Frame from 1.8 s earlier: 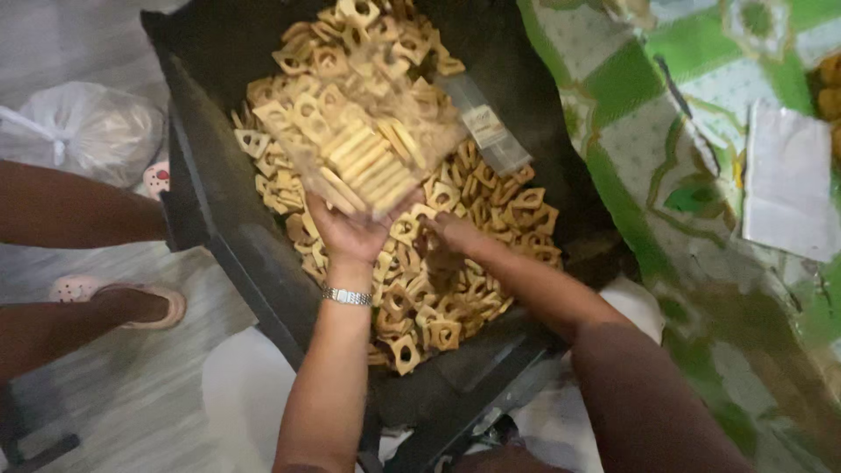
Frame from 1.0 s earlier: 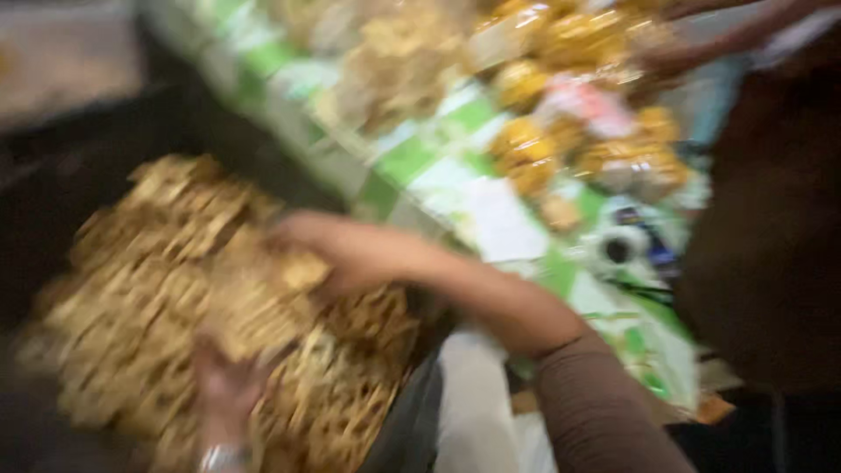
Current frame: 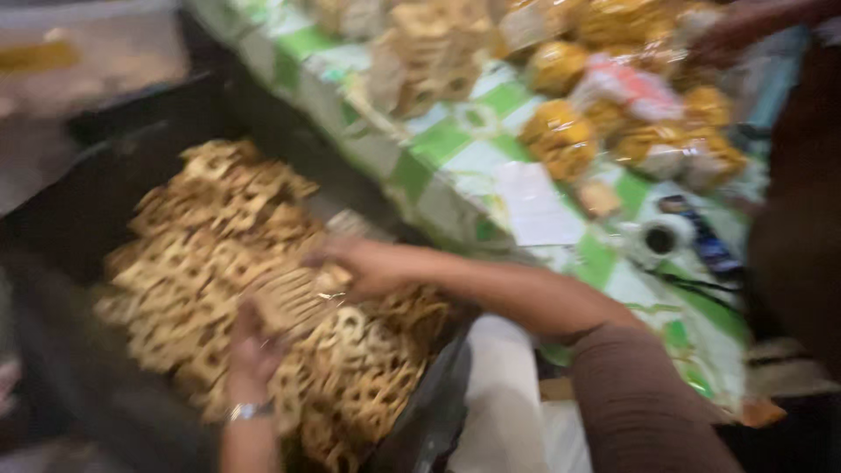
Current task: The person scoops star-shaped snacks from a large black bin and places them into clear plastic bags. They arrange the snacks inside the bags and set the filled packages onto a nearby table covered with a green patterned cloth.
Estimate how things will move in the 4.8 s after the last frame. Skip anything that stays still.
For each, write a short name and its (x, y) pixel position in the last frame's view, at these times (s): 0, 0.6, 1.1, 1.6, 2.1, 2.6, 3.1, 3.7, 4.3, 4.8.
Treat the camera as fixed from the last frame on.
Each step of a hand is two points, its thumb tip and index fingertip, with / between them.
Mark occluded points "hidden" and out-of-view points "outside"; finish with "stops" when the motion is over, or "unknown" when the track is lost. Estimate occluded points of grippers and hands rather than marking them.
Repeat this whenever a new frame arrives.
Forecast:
clear labeled bag filled with biscuits: (297, 296) (296, 312) (295, 314) (270, 296) (258, 296) (257, 295) (265, 295) (256, 294) (303, 272) (388, 180)
stack of square holed biscuits: (328, 279) (291, 317) (289, 318) (279, 305) (266, 306) (264, 302) (273, 297) (271, 290) hidden hidden
small bunch of square holed biscuits: hidden hidden hidden hidden hidden (358, 339) (227, 259) (222, 256) hidden hidden
left hand: (240, 304)/(266, 294) (246, 305)/(284, 291) (246, 317)/(294, 298) (210, 331)/(269, 299) (197, 334)/(258, 299) (194, 329)/(256, 296) (200, 321)/(261, 291) (199, 321)/(264, 287) (224, 311)/(285, 289) (245, 304)/(284, 296)
right hand: (330, 305)/(303, 264) (294, 346)/(261, 296) (297, 351)/(262, 298) (345, 177)/(340, 176) (360, 345)/(361, 330) (345, 352)/(353, 338) (248, 276)/(210, 238) (238, 269)/(224, 240) (322, 235)/(321, 241) unknown

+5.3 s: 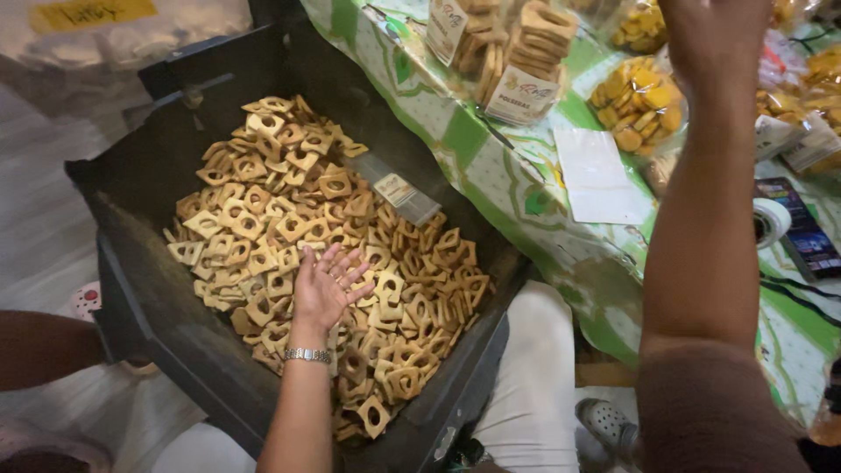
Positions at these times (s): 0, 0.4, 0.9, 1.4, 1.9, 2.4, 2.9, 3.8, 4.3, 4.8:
clear plastic bag with white label: hidden hidden hidden (393, 186) (384, 185) (339, 278) (362, 291) (348, 308) (361, 305) (377, 299)
left hand: (306, 248)/(339, 246) (302, 249)/(337, 246) (283, 258)/(302, 256) (283, 258)/(300, 252) (298, 258)/(312, 258) (322, 262)/(320, 251) (325, 251)/(342, 261) (315, 257)/(332, 270) (336, 260)/(350, 269) (348, 267)/(353, 273)

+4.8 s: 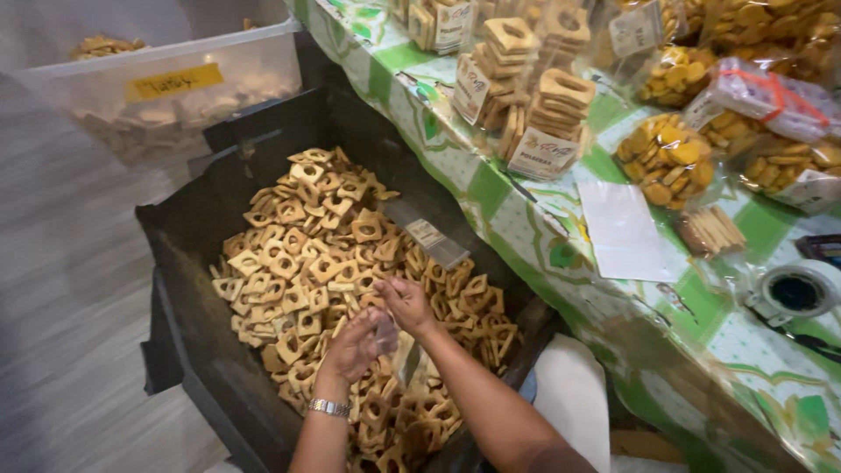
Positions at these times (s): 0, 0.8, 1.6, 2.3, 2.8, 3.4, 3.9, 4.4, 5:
clear plastic bag with white label: (401, 348) (362, 335) (396, 292) (370, 338) (378, 362) (404, 324) (400, 335) (379, 342) (387, 350)
left hand: (374, 314)/(379, 320) (350, 305)/(351, 298) (427, 351)/(448, 318) (305, 295)/(318, 296) (316, 299)/(330, 303) (318, 299)/(336, 279) (310, 295)/(326, 296) (295, 297)/(314, 291) (311, 296)/(316, 277)
right hand: (379, 285)/(380, 293) (367, 305)/(370, 298) (360, 289)/(351, 267) (328, 345)/(309, 334) (330, 370)/(313, 359) (362, 296)/(336, 305) (339, 334)/(326, 321) (334, 354)/(320, 325) (351, 345)/(347, 343)

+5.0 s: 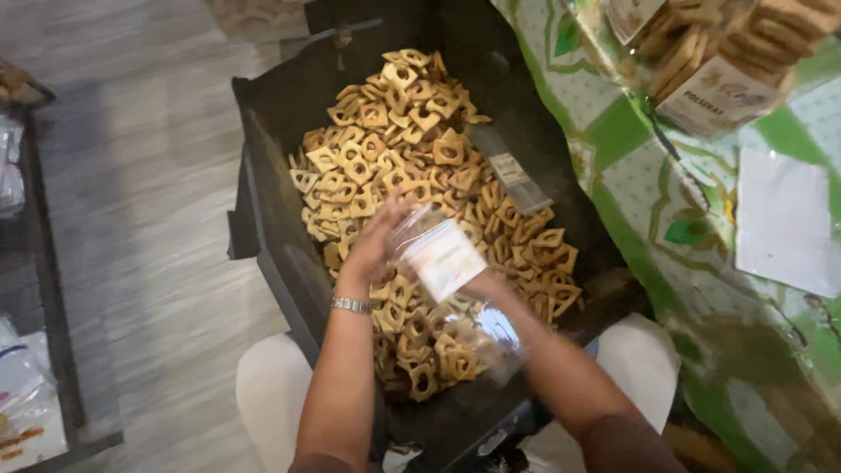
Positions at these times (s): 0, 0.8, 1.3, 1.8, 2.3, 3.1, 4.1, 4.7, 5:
clear plastic bag with white label: (457, 282) (483, 250) (468, 276) (468, 283) (492, 285) (478, 280) (394, 177) (399, 178) (402, 178)
left hand: (393, 213)/(399, 195) (385, 245)/(408, 195) (404, 221)/(421, 220) (410, 231)/(428, 208) (394, 269)/(417, 191) (417, 236)/(432, 205) (303, 204)/(343, 177) (305, 204)/(344, 181) (308, 204)/(346, 184)
right hand: (421, 269)/(416, 267) (464, 234)/(445, 225) (423, 279)/(410, 255) (433, 259)/(414, 267) (459, 226)/(425, 257) (451, 235)/(419, 236) (494, 250)/(503, 250) (481, 294)/(483, 269) (480, 285)/(484, 256)

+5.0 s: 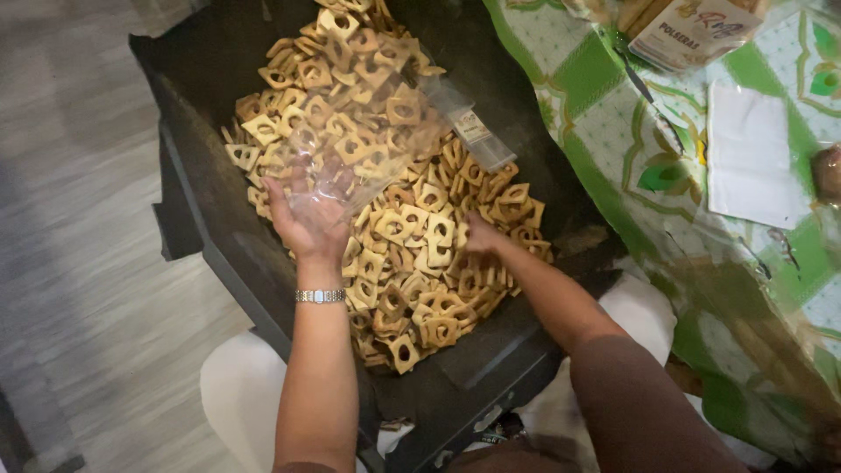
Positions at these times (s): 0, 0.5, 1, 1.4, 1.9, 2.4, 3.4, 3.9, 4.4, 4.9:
right hand: (455, 256)/(457, 226) (456, 262)/(457, 249) (451, 210)/(458, 197) (426, 225)/(452, 209) (452, 194)/(461, 216) (436, 223)/(458, 188) (468, 245)/(477, 221) (435, 234)/(434, 210) (409, 259)/(421, 233) (445, 209)/(453, 196)

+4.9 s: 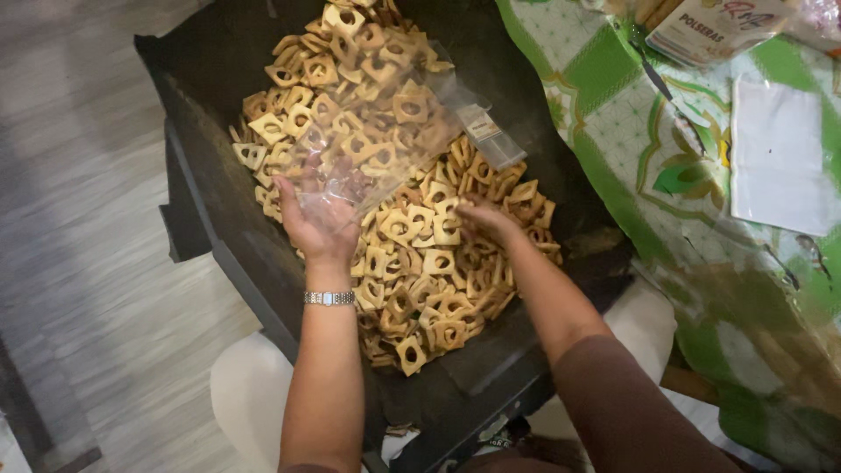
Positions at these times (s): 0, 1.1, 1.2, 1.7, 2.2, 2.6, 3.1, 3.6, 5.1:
clear plastic bag with white label: (377, 145) (378, 144) (378, 143) (383, 149) (393, 142) (402, 157) (424, 172) (451, 218) (476, 243)
stack of square holed biscuits: hidden hidden hidden (437, 222) (436, 241) (473, 154) (549, 117) (455, 224) (399, 224)
left hand: (274, 182)/(315, 155) (271, 181)/(315, 153) (271, 180)/(315, 152) (273, 180)/(319, 153) (284, 180)/(326, 154) (290, 177)/(328, 143) (306, 177)/(353, 138) (357, 194)/(377, 146) (352, 194)/(395, 153)
right hand: (453, 208)/(462, 194) (428, 248)/(405, 211) (428, 250)/(406, 210) (441, 227)/(426, 204) (431, 245)/(430, 225) (478, 185)/(478, 147) (562, 129)/(558, 72) (486, 246)/(455, 192) (423, 267)/(391, 205)

